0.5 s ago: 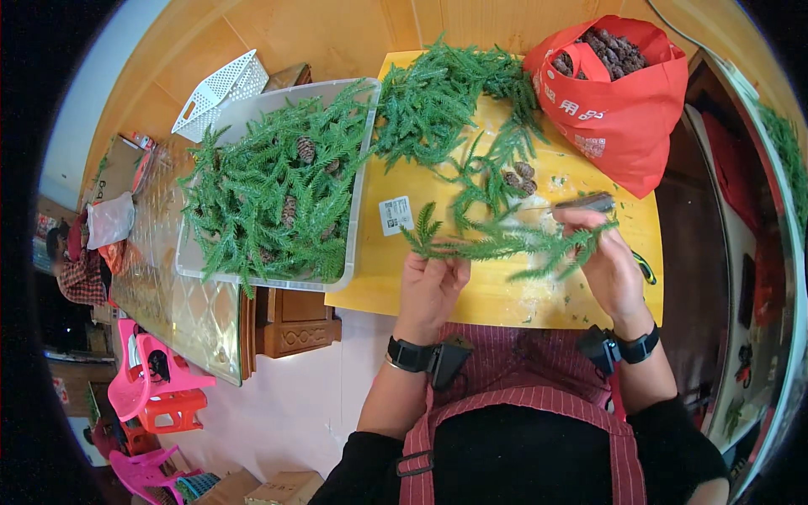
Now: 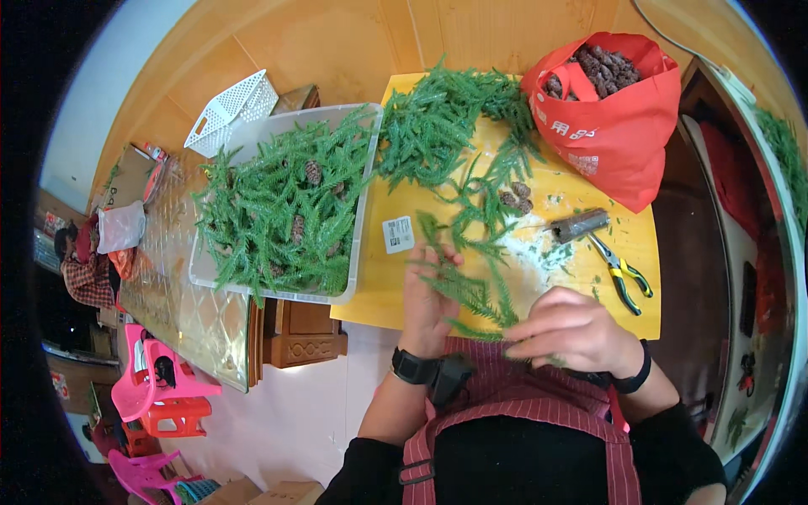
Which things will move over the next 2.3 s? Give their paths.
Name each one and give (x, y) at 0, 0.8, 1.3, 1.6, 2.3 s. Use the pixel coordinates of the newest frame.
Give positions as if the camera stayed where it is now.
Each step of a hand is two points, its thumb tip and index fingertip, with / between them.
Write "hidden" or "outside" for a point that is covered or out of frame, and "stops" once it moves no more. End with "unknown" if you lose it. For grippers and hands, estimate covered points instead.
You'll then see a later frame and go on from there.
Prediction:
green artificial pine branch: (486, 297) (515, 280) (522, 286) (532, 281) (536, 289)
left hand: (424, 252)/(436, 238) (477, 260)/(471, 256) (507, 267)/(501, 258) (527, 280)/(517, 247) (527, 277)/(514, 246)
right hand: (530, 369)/(517, 353) (560, 294)/(557, 293) (547, 302)/(537, 291) (547, 298)/(538, 292) (567, 282)/(548, 294)

